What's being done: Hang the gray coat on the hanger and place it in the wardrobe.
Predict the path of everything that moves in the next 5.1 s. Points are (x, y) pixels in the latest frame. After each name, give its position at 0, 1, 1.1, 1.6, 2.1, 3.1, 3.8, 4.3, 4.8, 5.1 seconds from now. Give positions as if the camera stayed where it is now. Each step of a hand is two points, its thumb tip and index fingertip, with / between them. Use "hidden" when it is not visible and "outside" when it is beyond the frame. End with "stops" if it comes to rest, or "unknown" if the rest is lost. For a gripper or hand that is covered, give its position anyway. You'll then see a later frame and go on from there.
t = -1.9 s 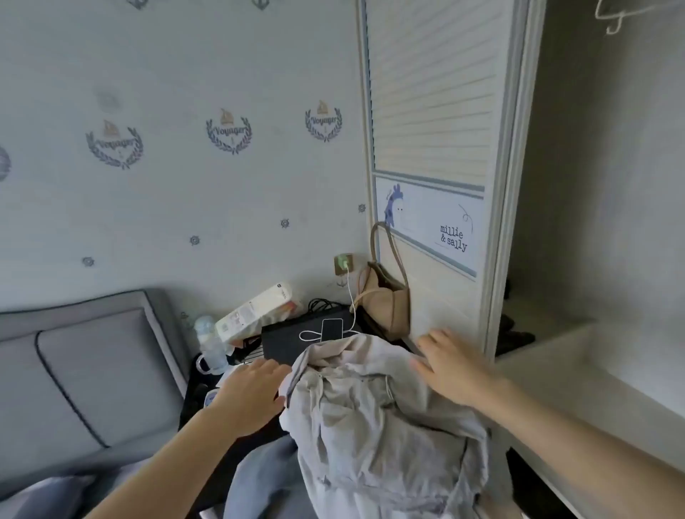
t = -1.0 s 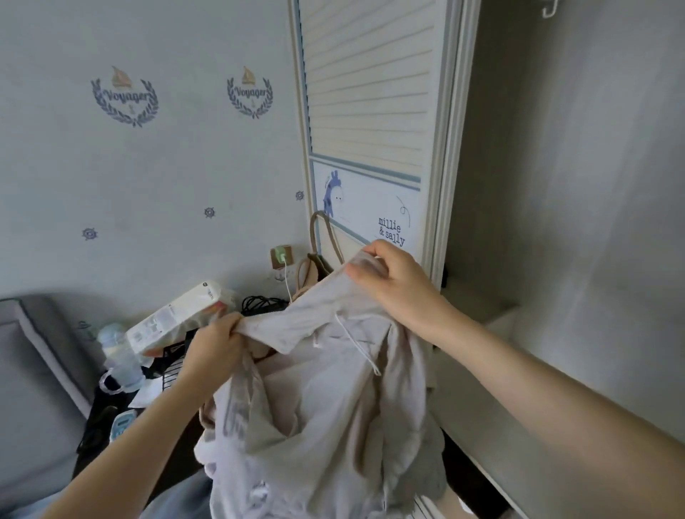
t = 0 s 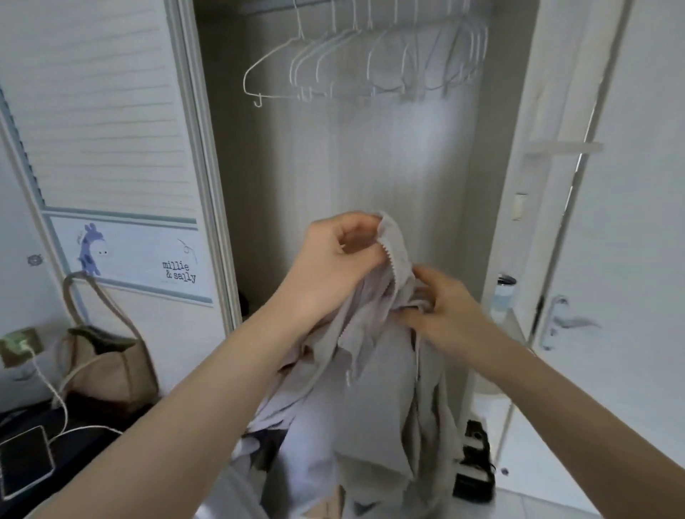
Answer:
gray zip-up coat: (369, 380) outside outside outside outside (375, 497) (327, 298) (341, 232) (322, 203) (327, 191)
left hand: (386, 245)/(394, 238) (328, 407)/(353, 420) (317, 399)/(334, 420) (307, 448)/(283, 418) (353, 484)/(352, 470) (269, 408)/(263, 423) (276, 245)/(294, 253) (288, 172)/(288, 177) (329, 137)/(332, 142) (333, 134)/(333, 135)
right hand: (384, 312)/(388, 288) (390, 373)/(392, 377) (380, 435)/(398, 458) (364, 465)/(362, 472) (387, 404)/(388, 406) (435, 387)/(437, 409) (382, 211)/(378, 215) (392, 131)/(394, 138) (423, 65)/(425, 61) (471, 3)/outside

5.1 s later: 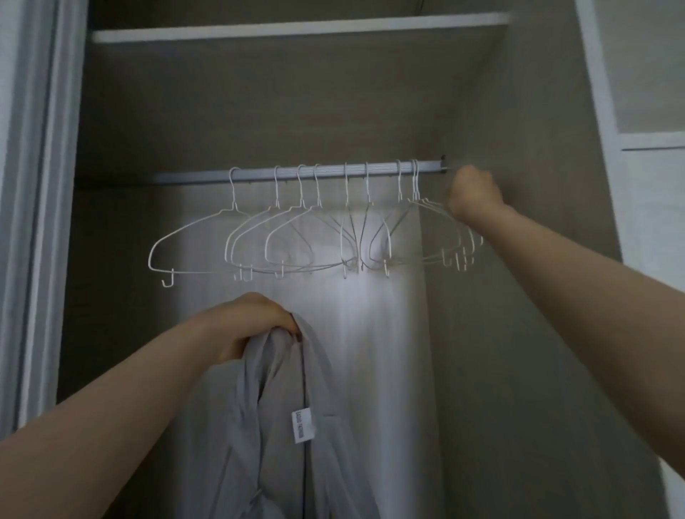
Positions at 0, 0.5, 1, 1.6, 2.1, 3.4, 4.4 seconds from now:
gray zip-up coat: (291, 433) (278, 421) (271, 436) outside outside outside outside
white wire hanger: (433, 227) (430, 229) (444, 215) (472, 362) outside outside outside
left hand: (302, 338)/(298, 336) (287, 333)/(280, 337) (276, 348)/(269, 357) (243, 410)/(253, 419) outside (313, 453)/(271, 467) (217, 486)/outside
right hand: (458, 192)/(464, 186) (446, 216)/(445, 224) (465, 199)/(467, 201) (468, 358)/(463, 364) (444, 502)/outside outside outside

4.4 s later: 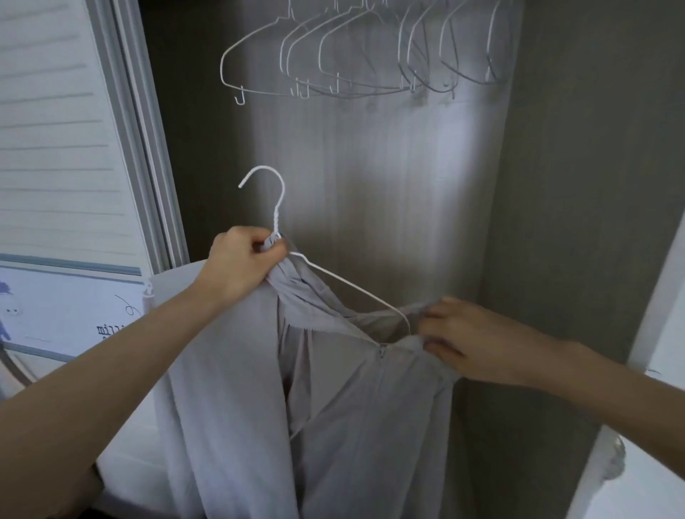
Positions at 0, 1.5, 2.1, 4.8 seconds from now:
gray zip-up coat: (305, 401) (367, 384) (380, 349) (512, 206)
white wire hanger: (280, 289) (337, 283) (369, 214) (531, 8)
left hand: (282, 240)/(261, 265) (261, 246)/(259, 273) (264, 210)/(265, 234) (503, 143)/(491, 154)
right hand: (421, 343)/(421, 345) (417, 252)/(459, 259) (458, 205)/(451, 219) (548, 0)/outside

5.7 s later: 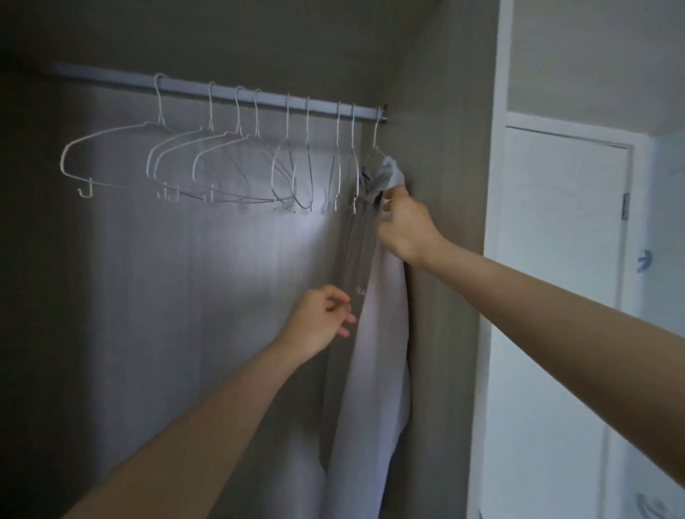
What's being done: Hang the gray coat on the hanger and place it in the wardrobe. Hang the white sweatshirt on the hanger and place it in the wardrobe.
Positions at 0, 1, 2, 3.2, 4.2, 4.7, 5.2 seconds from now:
gray zip-up coat: (369, 353) (379, 330) stops

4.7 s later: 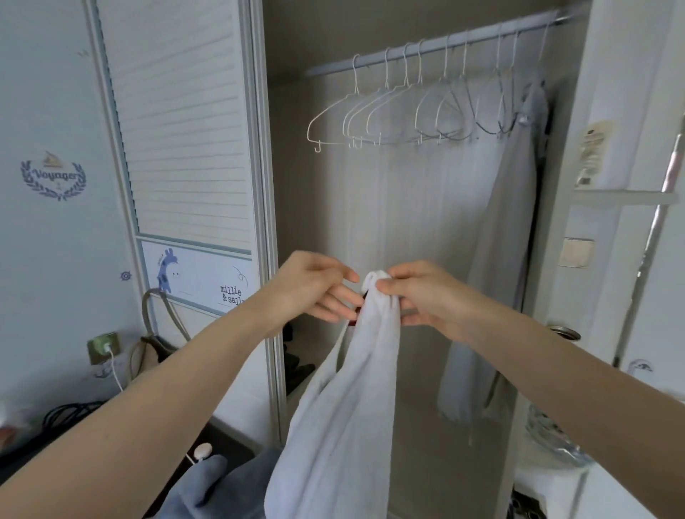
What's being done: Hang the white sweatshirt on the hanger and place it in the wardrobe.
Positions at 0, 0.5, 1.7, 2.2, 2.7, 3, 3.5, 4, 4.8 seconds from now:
white sweatshirt: (342, 423) (425, 380) (378, 278) (349, 286) (344, 246) (351, 238) (355, 235) (346, 258) (352, 352)
white wire hanger: (512, 102) (512, 102) (512, 102) (512, 102) (512, 102) (512, 102) (521, 79) (499, 133) (448, 265)
left hand: (337, 278)/(357, 281) (393, 315)/(389, 314) (327, 180)/(331, 186) (347, 191)/(345, 200) (360, 171)/(358, 182) (362, 164)/(358, 178) (365, 164)/(361, 180) (362, 187)/(358, 196) (358, 250)/(353, 251)
right hand: (376, 287)/(370, 290) (409, 220)/(412, 228) (440, 198)/(444, 205) (420, 194)/(412, 200) (500, 57)/(516, 46) (507, 76)/(510, 79) (516, 58)/(517, 59) (493, 103)/(486, 104) (472, 242)/(464, 244)

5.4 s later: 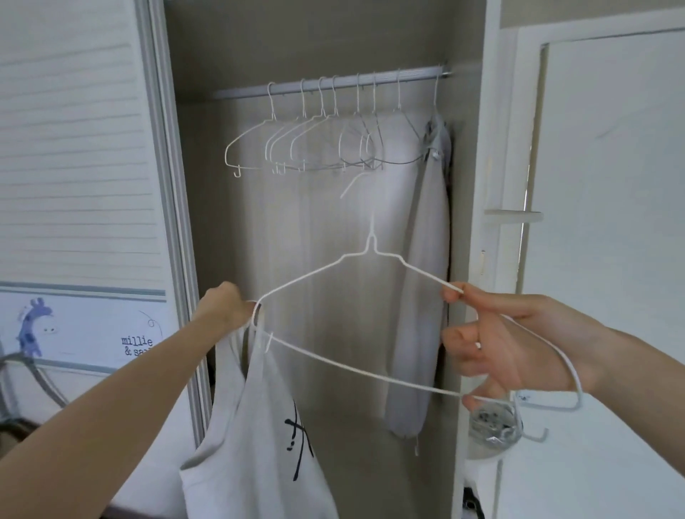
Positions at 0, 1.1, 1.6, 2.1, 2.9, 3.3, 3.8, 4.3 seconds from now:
white sweatshirt: (257, 444) (284, 392) (263, 391) (243, 396) (311, 403) (328, 379) (331, 371) (332, 348)
white wire hanger: (380, 321) (316, 311) (313, 294) (263, 289) (299, 307) (330, 271) (338, 267) (332, 248)
left hand: (259, 302)/(240, 317) (299, 239)/(284, 266) (303, 219)/(287, 254) (246, 227)/(239, 258) (306, 260)/(272, 285) (269, 256)/(254, 288) (277, 247)/(262, 269) (287, 253)/(275, 235)
right hand: (453, 291)/(447, 298) (360, 327)/(363, 366) (322, 323)/(291, 335) (302, 457)/(287, 481) (376, 277)/(382, 294) (405, 286)/(405, 264) (423, 275)/(411, 289) (403, 233)/(392, 258)

